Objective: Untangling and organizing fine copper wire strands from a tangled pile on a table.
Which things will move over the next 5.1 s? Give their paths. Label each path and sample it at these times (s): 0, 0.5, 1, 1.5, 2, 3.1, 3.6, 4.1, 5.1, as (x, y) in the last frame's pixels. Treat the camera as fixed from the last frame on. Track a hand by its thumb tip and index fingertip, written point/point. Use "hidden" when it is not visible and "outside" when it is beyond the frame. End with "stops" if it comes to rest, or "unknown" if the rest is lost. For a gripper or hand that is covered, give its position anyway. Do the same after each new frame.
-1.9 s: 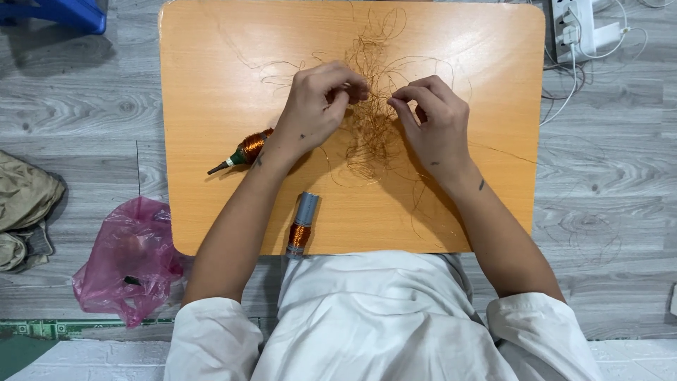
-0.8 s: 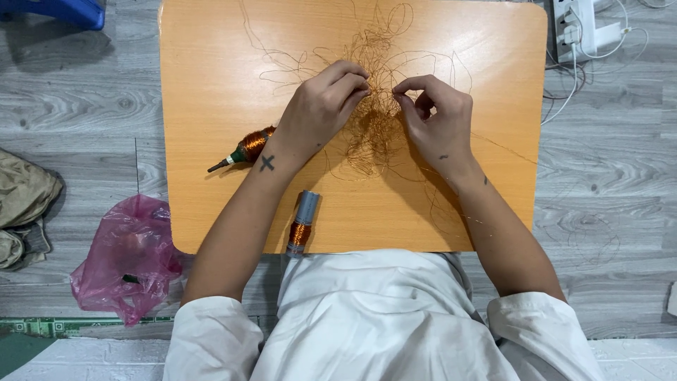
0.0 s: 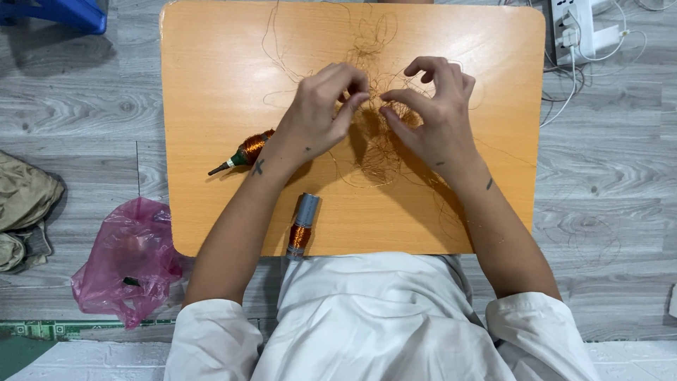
tangled copper wire: (378, 116) (384, 114) (378, 115) (375, 124) (378, 128) stops
left hand: (370, 93)/(365, 94) (360, 102)/(368, 81) (363, 102)/(363, 80) (356, 110)/(360, 95) (367, 107)/(369, 78) (380, 113)/(379, 108) stops
right hand: (386, 105)/(385, 96) (395, 99)/(402, 84) (391, 113)/(390, 110) (370, 108)/(366, 96) (369, 104)/(370, 101) (370, 101)/(379, 48) (371, 108)/(364, 103) (397, 30)/(383, 48) (403, 51)/(404, 51)

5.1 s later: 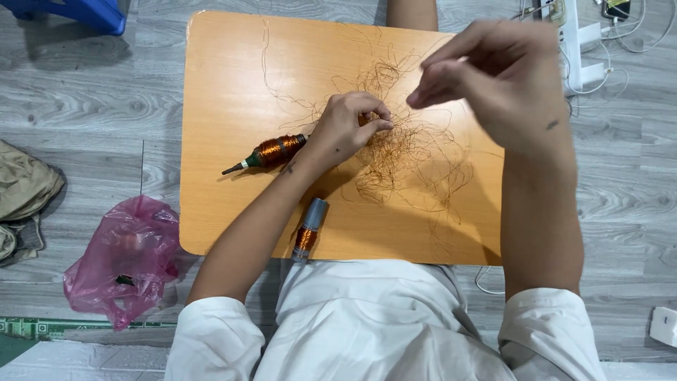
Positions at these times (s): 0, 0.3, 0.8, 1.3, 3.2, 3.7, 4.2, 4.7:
right hand: (426, 67)/(428, 68) (406, 133)/(396, 77) (400, 104)/(396, 108) (498, 21)/(499, 33) (644, 69)/(641, 55) (501, 74)/(505, 91) (465, 96)/(454, 84) (404, 130)/(386, 117)

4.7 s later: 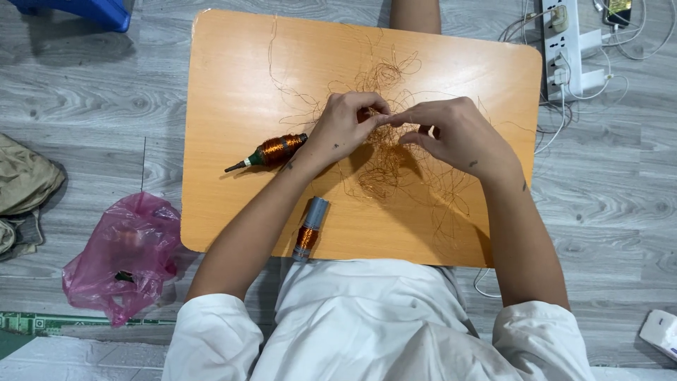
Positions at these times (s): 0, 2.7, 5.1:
tangled copper wire: (389, 138) (399, 138) (403, 134)
right hand: (408, 132)/(390, 119) (667, 183)/(669, 163) unknown

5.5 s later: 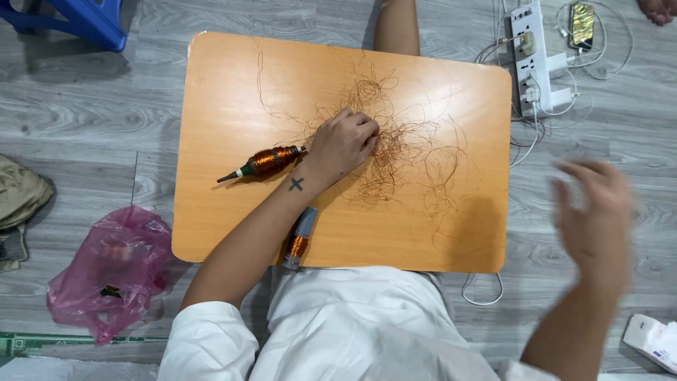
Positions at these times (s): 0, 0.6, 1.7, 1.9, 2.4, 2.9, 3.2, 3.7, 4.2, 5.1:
tangled copper wire: (387, 144) (381, 147) (386, 135) (384, 136) (376, 136) (373, 130) (375, 128) (390, 132) (397, 134) (389, 128)
gray tube spool wound with copper wire: (300, 238) (300, 238) (300, 238) (300, 238) (300, 238) (310, 274) (246, 204) (255, 171) (263, 136) (263, 136)
left hand: (373, 137)/(372, 133) (375, 139)/(374, 132) (373, 121)/(380, 111) (378, 134)/(383, 112) (349, 152)/(360, 107) (307, 280)/(309, 268) (253, 218)/(263, 204) (301, 92)/(296, 88) (377, 136)/(388, 138) (353, 128)/(369, 134)
right hand: (565, 184)/(563, 170) (387, 149)/(399, 142) (494, 159)/(478, 164) (478, 162)/(467, 168) (463, 153)/(454, 157) (462, 156)/(451, 160) (464, 156)/(452, 158) (471, 124)/(466, 131) (468, 116)/(439, 99) (551, 153)/(544, 151)

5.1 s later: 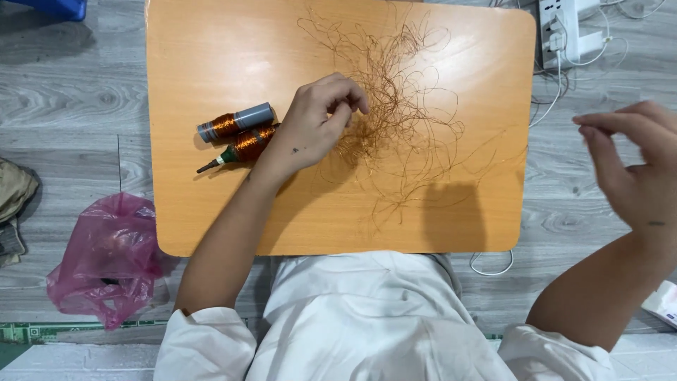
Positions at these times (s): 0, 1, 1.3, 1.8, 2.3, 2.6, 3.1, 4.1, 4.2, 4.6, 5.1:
tangled copper wire: (387, 102) (388, 107) (385, 110) (389, 119) (399, 126) (396, 121) (392, 122) (394, 120) (394, 120) (395, 113) (403, 109)
left hand: (344, 105)/(363, 112) (338, 91)/(359, 87) (318, 81)/(342, 72) (311, 80)/(330, 83) (384, 113)/(402, 120) (365, 108)/(377, 113) (355, 105)/(383, 91) (380, 99)/(378, 107) (370, 93)/(369, 102) (354, 97)/(350, 108) (360, 147)/(360, 147)
right hand: (588, 123)/(578, 119) (547, 145)/(529, 144) (566, 142)/(551, 140) (573, 143)/(558, 140) (560, 144)/(539, 142) (565, 138)/(547, 137) (561, 132)/(540, 127) (419, 102)/(424, 101) (424, 98)/(427, 99) (436, 91)/(439, 90) (522, 71)/(520, 39)

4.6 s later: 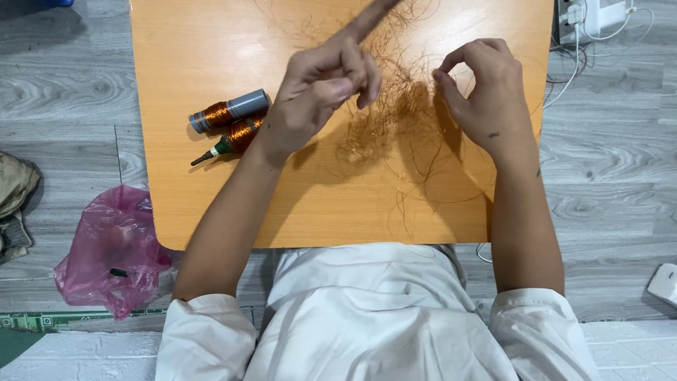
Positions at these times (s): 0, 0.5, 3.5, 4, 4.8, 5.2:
tangled copper wire: (396, 99) (403, 95) (377, 100) (352, 94) (377, 139) (359, 130)
left hand: (349, 84)/(345, 96) (357, 139)/(357, 139) (386, 72)/(380, 82) (352, 67)/(348, 68) (376, 132)/(381, 126) (304, 110)/(319, 88)
right hand: (441, 73)/(444, 72) (539, 48)/(537, 11) (609, 130)/(617, 115) unknown

